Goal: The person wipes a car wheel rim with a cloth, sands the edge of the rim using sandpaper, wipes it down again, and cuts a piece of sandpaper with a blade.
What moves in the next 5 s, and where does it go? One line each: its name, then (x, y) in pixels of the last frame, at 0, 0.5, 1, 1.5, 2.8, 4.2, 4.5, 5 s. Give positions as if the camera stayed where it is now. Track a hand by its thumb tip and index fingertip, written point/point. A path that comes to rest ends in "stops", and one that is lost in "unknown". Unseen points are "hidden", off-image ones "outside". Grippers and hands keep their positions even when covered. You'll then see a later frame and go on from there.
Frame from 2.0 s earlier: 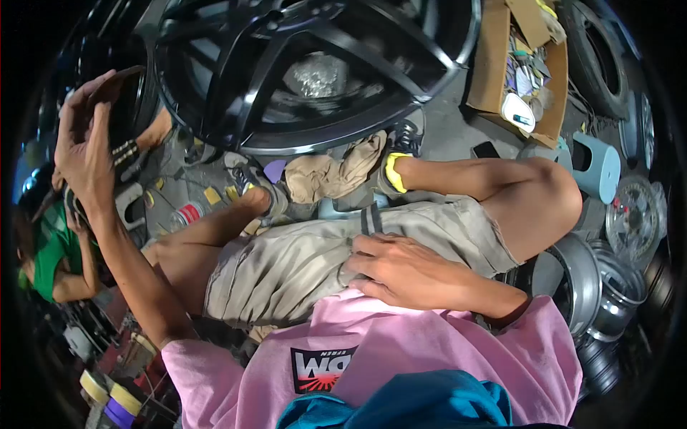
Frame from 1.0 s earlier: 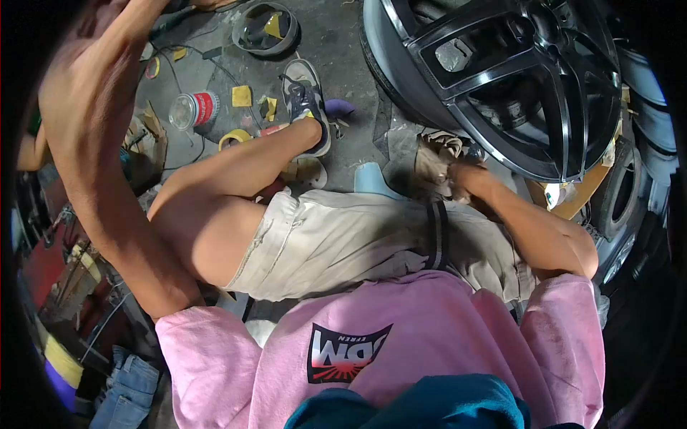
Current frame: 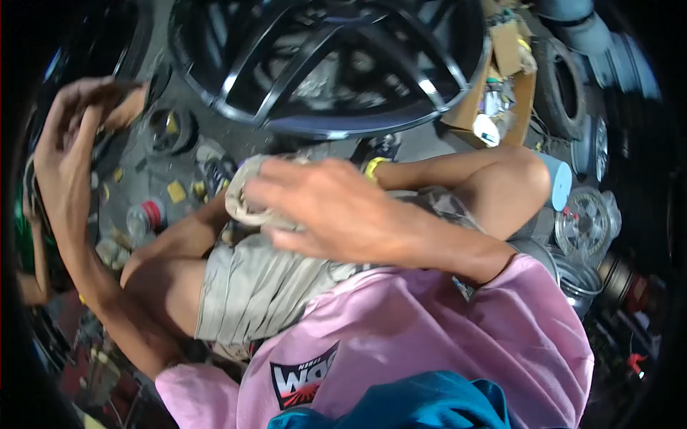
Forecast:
yellow sandpaper piece: (127, 85) (131, 29) outside outside (122, 71) (170, 121) (123, 176) (109, 200)
beige cloth: (255, 191) (306, 174) (306, 174) (306, 174) (306, 174) (306, 174) (297, 171) (224, 231)
left hand: (97, 105)/(100, 85) (114, 39)/(115, 35) outside/(200, 6) outside (90, 85)/(84, 72) (131, 85)/(134, 70) (106, 142)/(113, 122) (93, 235)/(85, 207)
right hand: (280, 231)/(265, 197) (321, 243)/(314, 233) (311, 245)/(311, 215) (319, 248)/(322, 226) (348, 228)/(347, 220) (334, 233)/(337, 220) (291, 181)/(300, 159) (217, 278)/(216, 258)

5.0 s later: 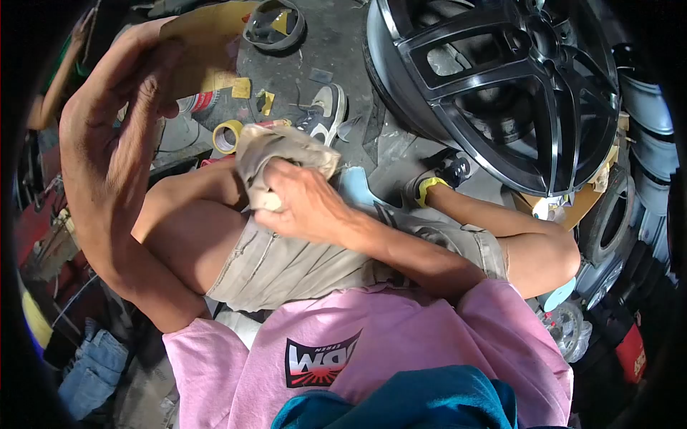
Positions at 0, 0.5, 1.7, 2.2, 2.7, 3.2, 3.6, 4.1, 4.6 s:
yellow sandpaper piece: (209, 45) (161, 86) (176, 80) (336, 7) (293, 19) (297, 32) stops
beige cloth: (281, 159) (276, 169) (291, 95) (291, 95) (291, 95) (291, 95) (296, 86) (289, 75) (230, 89)
small red tube: (269, 125) (269, 125) (269, 125) (269, 125) (253, 125) (233, 126) (187, 129) (187, 129) hidden
left hand: (152, 76)/(165, 35) (115, 111)/(121, 77) (145, 81)/(154, 60) (145, 84)/(158, 72) (277, 138)/(273, 122) (252, 124)/(245, 119) (288, 103)/(268, 91) (249, 94)/(244, 82) (207, 125)/(211, 121)
right hand: (264, 209)/(273, 187) (253, 239)/(257, 209) (274, 86)/(277, 80) outside outside (301, 11)/(317, 1) stops

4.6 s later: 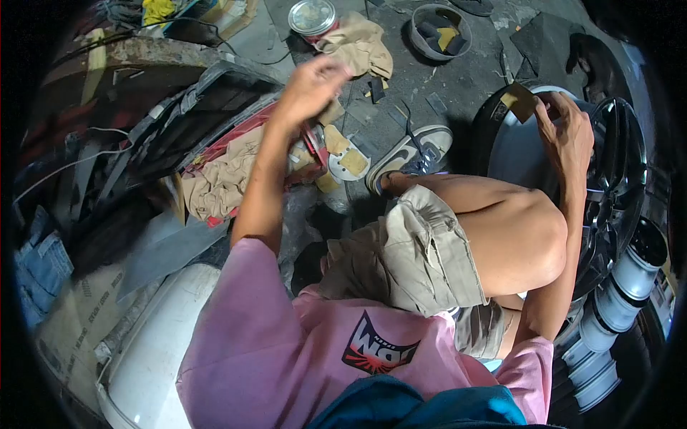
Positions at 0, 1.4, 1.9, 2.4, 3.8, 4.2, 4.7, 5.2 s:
yellow sandpaper piece: (518, 102) (519, 101) (519, 101) (520, 99) (521, 98) (526, 98) (561, 262) (554, 273)
white sanding disc with yellow scrap: (350, 163) (350, 163) (350, 163) (350, 175) (353, 123) stops
left hand: (353, 75)/(348, 70) (360, 145)/(350, 137) (393, 143)/(388, 140) (375, 161)/(375, 154) (355, 97)/(352, 98) (402, 15)/(402, 25) (653, 268)/(657, 217) (583, 233)/(577, 212)
right hand: (539, 101)/(544, 101) (539, 99)/(546, 99) (539, 101)/(544, 98) (539, 100)/(544, 96) (540, 99)/(545, 98) (557, 106)/(553, 103) (579, 277)/(579, 268) (566, 283)/(563, 276)

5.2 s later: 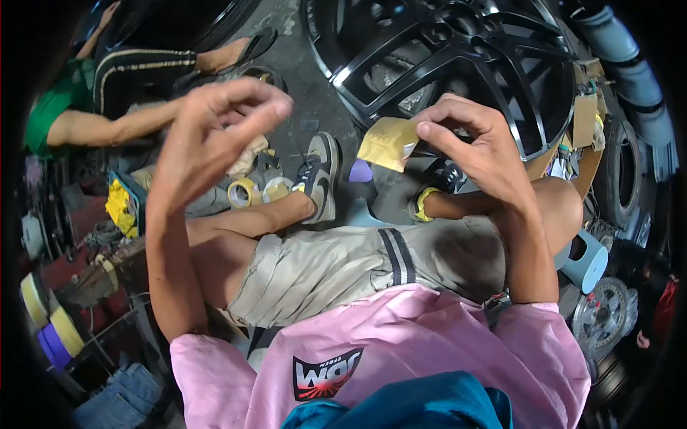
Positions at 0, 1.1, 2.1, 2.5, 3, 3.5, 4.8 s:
yellow sandpaper piece: (389, 143) (483, 71) (587, 110) (574, 174) (568, 167) stops
left hand: (282, 111)/(280, 106) (481, 52)/(468, 62) (595, 90)/(588, 87) (580, 165)/(577, 156) (576, 159)/(571, 149) stops
right hand: (425, 128)/(420, 127) (555, 187)/(556, 175) (627, 209)/(628, 206) (601, 243)/(590, 237) (609, 272)/(599, 268) (598, 293)/(590, 292) (590, 278)/(583, 276)

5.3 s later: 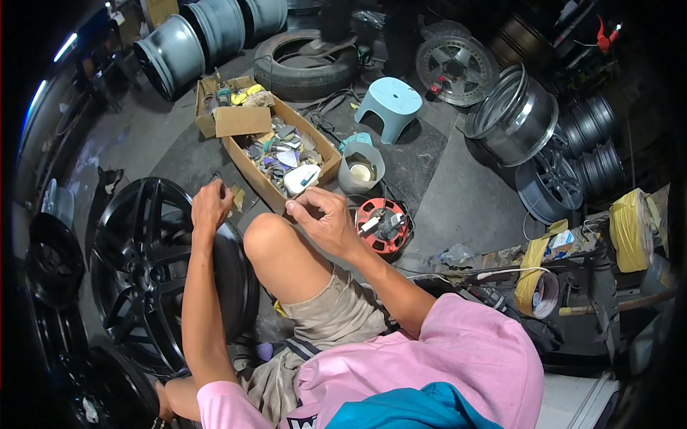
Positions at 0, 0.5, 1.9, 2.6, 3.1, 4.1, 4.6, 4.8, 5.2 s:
yellow sandpaper piece: (236, 197) (237, 197) (237, 196) (234, 182) (233, 182) (220, 174) (82, 306) (105, 382) (121, 402)
blade with taped handle: hidden hidden hidden hidden hidden (329, 101) (162, 160) (106, 257) (129, 299)
left hand: (227, 189)/(219, 192) (227, 189)/(220, 192) (226, 188)/(220, 191) (222, 181)/(218, 186) (222, 183)/(219, 185) (211, 177)/(210, 181) (84, 321)/(86, 314) (106, 394)/(105, 387) (116, 408)/(120, 408)
right hand: (292, 205)/(299, 207) (297, 204)/(305, 208) (298, 203)/(303, 206) (335, 124)/(341, 126) (331, 140)/(334, 139) (325, 98)/(327, 98) (168, 154)/(168, 147) (115, 257)/(114, 250) (138, 303)/(131, 297)

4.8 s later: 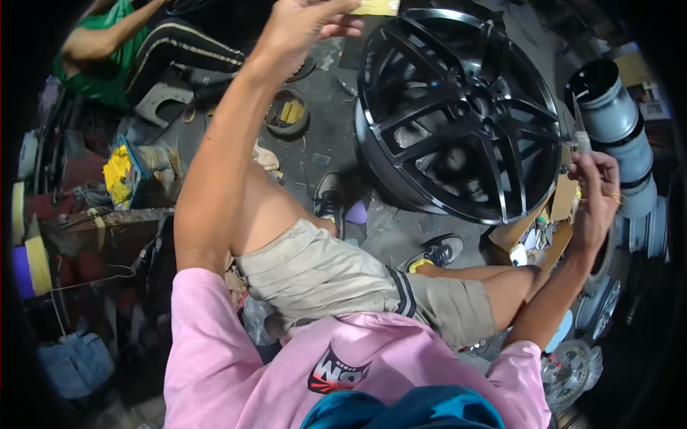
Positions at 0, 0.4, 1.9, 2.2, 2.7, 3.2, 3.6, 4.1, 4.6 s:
yellow sandpaper piece: (376, 5) (313, 17) (401, 94) (426, 156) (371, 51) (374, 61) (349, 42) (327, 45) (327, 43)
purple sandpaper piece: (357, 213) (357, 213) (357, 213) (357, 213) (351, 220) (352, 218) (352, 217) (423, 171) (424, 161)
blade with taped handle: (581, 134) (500, 107) (460, 95) (477, 100) (431, 53) (378, 13) outside (315, 8) hidden
left hand: outside (300, 3)/(299, 11) (399, 75)/(396, 80) (439, 136)/(430, 139) (361, 27)/(357, 36) (366, 49)/(356, 45) (335, 31)/(329, 31) (319, 33)/(309, 34) (322, 30)/(313, 35)
right hand: (586, 158)/(587, 154) (496, 121)/(500, 110) (447, 112)/(448, 104) (477, 122)/(476, 107) (350, 223)/(344, 210) (344, 227)/(343, 214) (330, 213)/(335, 201) (386, 151)/(392, 143) (390, 138)/(397, 135)

